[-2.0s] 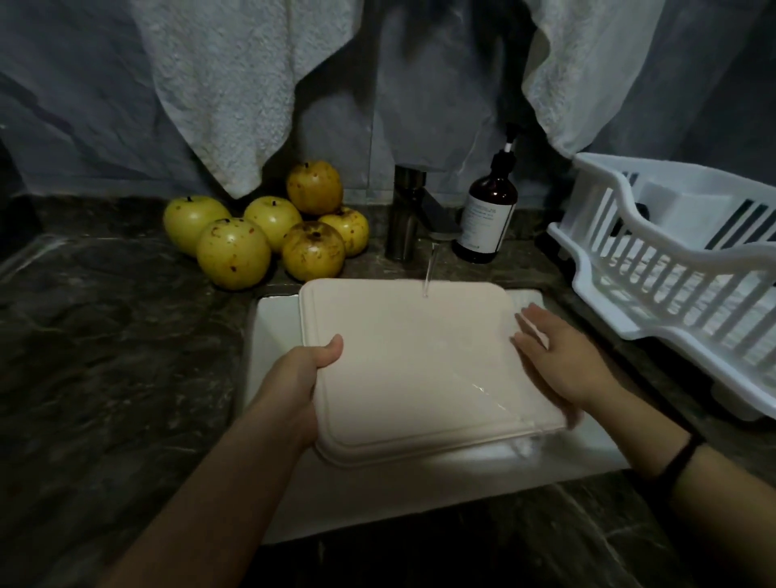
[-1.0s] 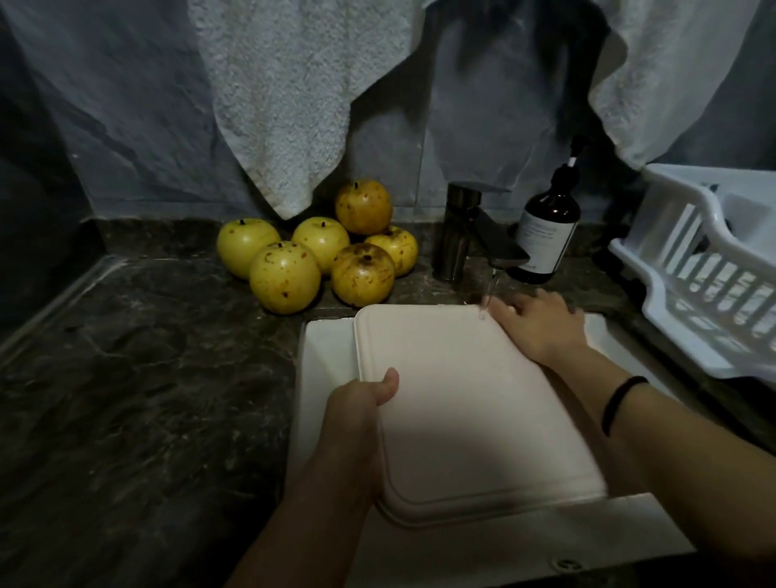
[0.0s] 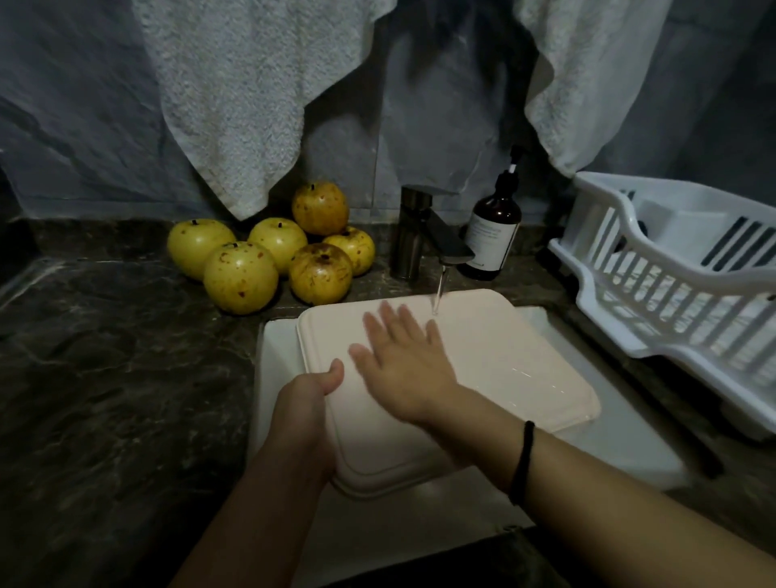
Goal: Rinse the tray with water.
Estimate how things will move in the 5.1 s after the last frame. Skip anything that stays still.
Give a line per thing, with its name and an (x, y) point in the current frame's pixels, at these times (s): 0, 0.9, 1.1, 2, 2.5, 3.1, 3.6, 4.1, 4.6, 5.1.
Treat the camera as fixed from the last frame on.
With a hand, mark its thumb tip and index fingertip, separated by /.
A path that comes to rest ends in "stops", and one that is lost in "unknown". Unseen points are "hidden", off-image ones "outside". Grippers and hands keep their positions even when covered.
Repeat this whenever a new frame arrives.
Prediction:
pale pink rectangular tray: (439, 382) (437, 379) (436, 379) (429, 374) (424, 382) (419, 385) (426, 379) (421, 381) (426, 383) (416, 379)
left hand: (345, 364)/(363, 365) (355, 356)/(370, 367) (372, 356)/(394, 364) (342, 350)/(377, 356) (347, 365)/(359, 379) (338, 364)/(356, 377) (332, 364)/(351, 371) (338, 358)/(343, 367) (339, 357)/(349, 361) (336, 353)/(340, 360)
right hand: (354, 343)/(366, 307) (517, 316)/(549, 323) (515, 314)/(536, 325) (350, 364)/(341, 331) (408, 308)/(424, 288) (448, 295)/(459, 282) (338, 370)/(321, 335) (471, 343)/(480, 319) (372, 417)/(362, 367) (454, 346)/(466, 322)

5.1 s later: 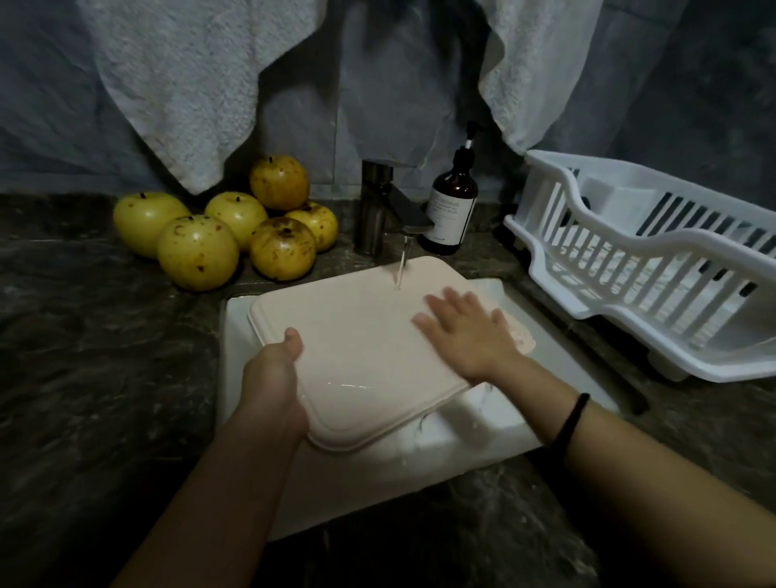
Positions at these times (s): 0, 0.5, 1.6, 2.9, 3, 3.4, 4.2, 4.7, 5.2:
pale pink rectangular tray: (382, 346) (409, 355) (414, 364) (428, 347) (424, 344) (418, 326) (421, 322) (429, 338) (429, 332)
left hand: (302, 324)/(307, 331) (339, 327)/(358, 337) (346, 354)/(369, 341) (324, 331)/(321, 338) (320, 325)/(313, 329) (322, 315)/(305, 303) (318, 324)/(303, 284) (290, 312)/(322, 324) (337, 340)/(326, 323)
right hand: (417, 313)/(428, 292) (487, 307)/(525, 323) (295, 282)/(291, 275) (519, 270)/(527, 302) (520, 273)/(528, 311) (530, 289)/(535, 326) (537, 334)/(526, 323) (543, 340)/(529, 320) (549, 311)/(539, 298)

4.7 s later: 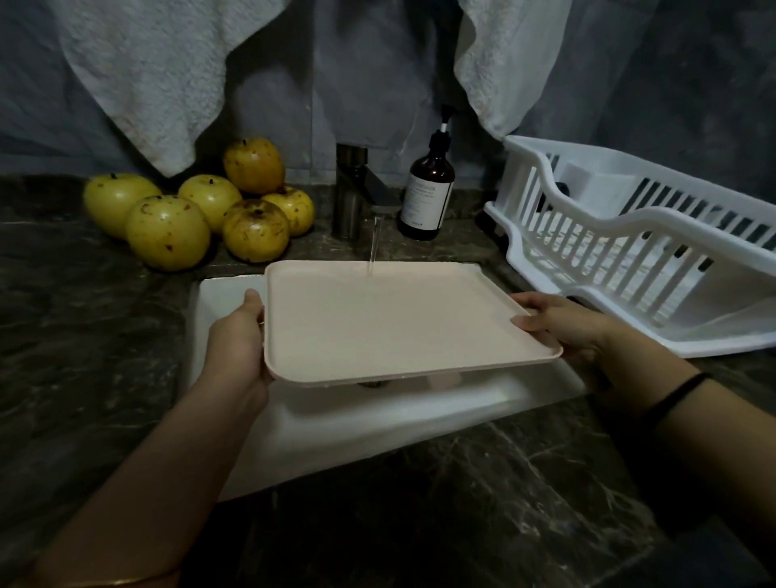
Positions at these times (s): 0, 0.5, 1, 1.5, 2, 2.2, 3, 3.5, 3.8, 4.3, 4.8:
pale pink rectangular tray: (398, 318) (400, 313) (386, 317) (392, 313) (396, 317) (396, 319) (368, 316) (374, 320) (377, 320) (367, 315) (376, 313)
left hand: (257, 290)/(289, 302) (306, 319)/(297, 303) (283, 313)/(292, 297) (272, 300)/(293, 299) (271, 294)/(296, 293) (277, 300)/(298, 294) (264, 299)/(281, 297) stops
right hand: (512, 320)/(501, 302) (520, 292)/(511, 280) (476, 288)/(489, 284) (402, 267)/(421, 257) (296, 307)/(292, 274) (342, 288)/(345, 263) (462, 307)/(486, 328) (339, 338)/(361, 350) (303, 333)/(294, 308) (486, 295)/(506, 284) (508, 294)/(498, 310)

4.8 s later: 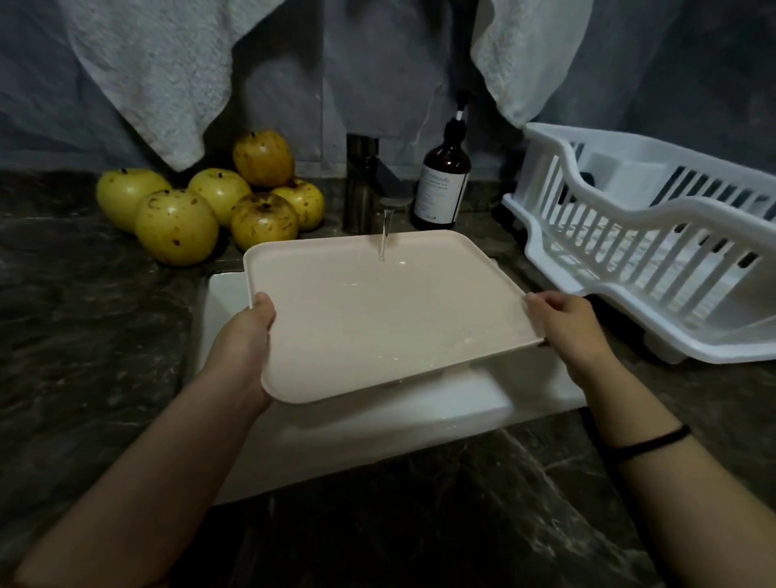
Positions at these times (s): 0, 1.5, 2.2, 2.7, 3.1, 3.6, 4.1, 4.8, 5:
pale pink rectangular tray: (386, 310) (394, 324) (382, 318) (375, 328) (371, 327) (375, 329) (382, 329) (384, 319) (387, 307)
left hand: (272, 292)/(292, 301) (295, 321)/(302, 299) (289, 317)/(290, 288) (281, 296)/(293, 290) (279, 297)/(293, 297) (283, 298)/(297, 299) (281, 297)/(297, 300) (281, 286)/(301, 294) (279, 278)/(301, 286)
right hand: (526, 291)/(515, 308) (536, 356)/(530, 354) (499, 352)/(506, 351) (429, 212)/(437, 172) (349, 176)/(360, 117) (370, 184)/(366, 118) (353, 165)/(374, 130) (481, 316)/(488, 326) (496, 305)/(499, 309)

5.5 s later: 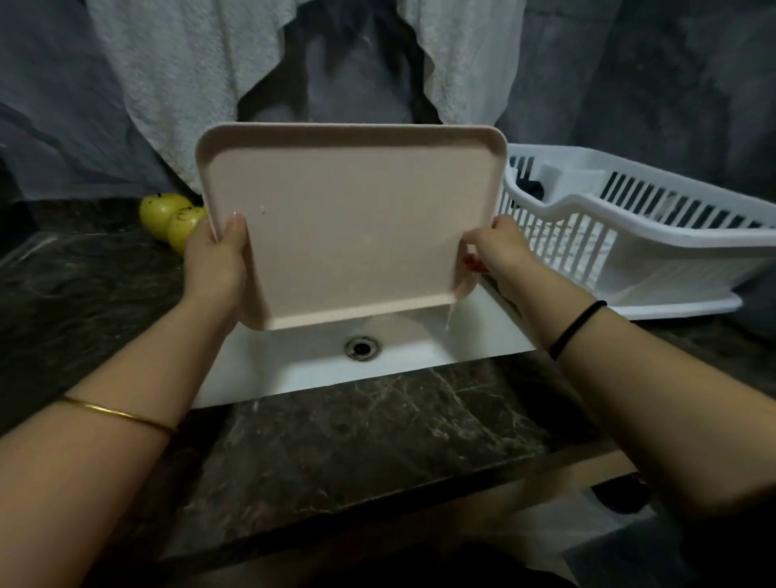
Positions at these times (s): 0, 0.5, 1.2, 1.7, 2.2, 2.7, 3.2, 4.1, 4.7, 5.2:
pale pink rectangular tray: (356, 224) (341, 181) (352, 267) (353, 257) (331, 211) (345, 193) (370, 232) (363, 227) (389, 195) (400, 195)
left hand: (232, 211)/(236, 203) (178, 168)/(195, 173) (225, 273)/(223, 278) (230, 251)/(234, 275) (187, 195)/(196, 235) (200, 163)/(210, 212) (273, 198)/(269, 203) (261, 198)/(270, 207) (287, 178)/(297, 179) (306, 168)/(315, 182)
right hand: (466, 242)/(468, 235) (485, 189)/(477, 181) (456, 259)/(458, 258) (454, 247)/(463, 247) (452, 202)/(456, 198) (467, 180)/(473, 189) (468, 218)/(471, 229) (412, 127)/(406, 131) (422, 138)/(424, 136) (423, 135)/(422, 145)

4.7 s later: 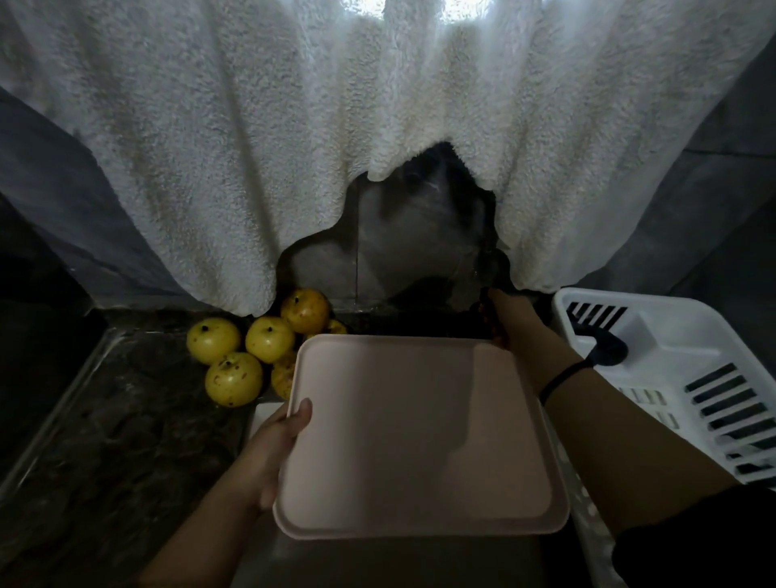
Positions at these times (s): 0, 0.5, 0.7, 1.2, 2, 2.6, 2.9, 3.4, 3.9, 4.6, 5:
pale pink rectangular tray: (418, 432) (434, 416) (442, 411) (449, 403) (443, 428) (384, 562) (380, 577) (379, 548) (384, 524) (390, 517) (373, 522)
left hand: (313, 401)/(324, 394) (335, 379)/(347, 375) (341, 374)/(352, 371) (347, 371)/(356, 366) (340, 395)/(351, 385) (283, 512)/(301, 525) (277, 531)/(297, 546) (278, 505)/(296, 527) (289, 484)/(309, 501) (293, 474)/(315, 490) (281, 473)/(300, 495)
right hand: (483, 295)/(484, 308) (485, 296)/(482, 303) (484, 292)/(486, 296) (491, 301)/(497, 302) (526, 305)/(514, 324) (496, 441)/(489, 451) (460, 490)/(455, 489) (402, 493)/(431, 452) (370, 483)/(398, 451) (397, 453)/(439, 432) (413, 466)/(451, 445)

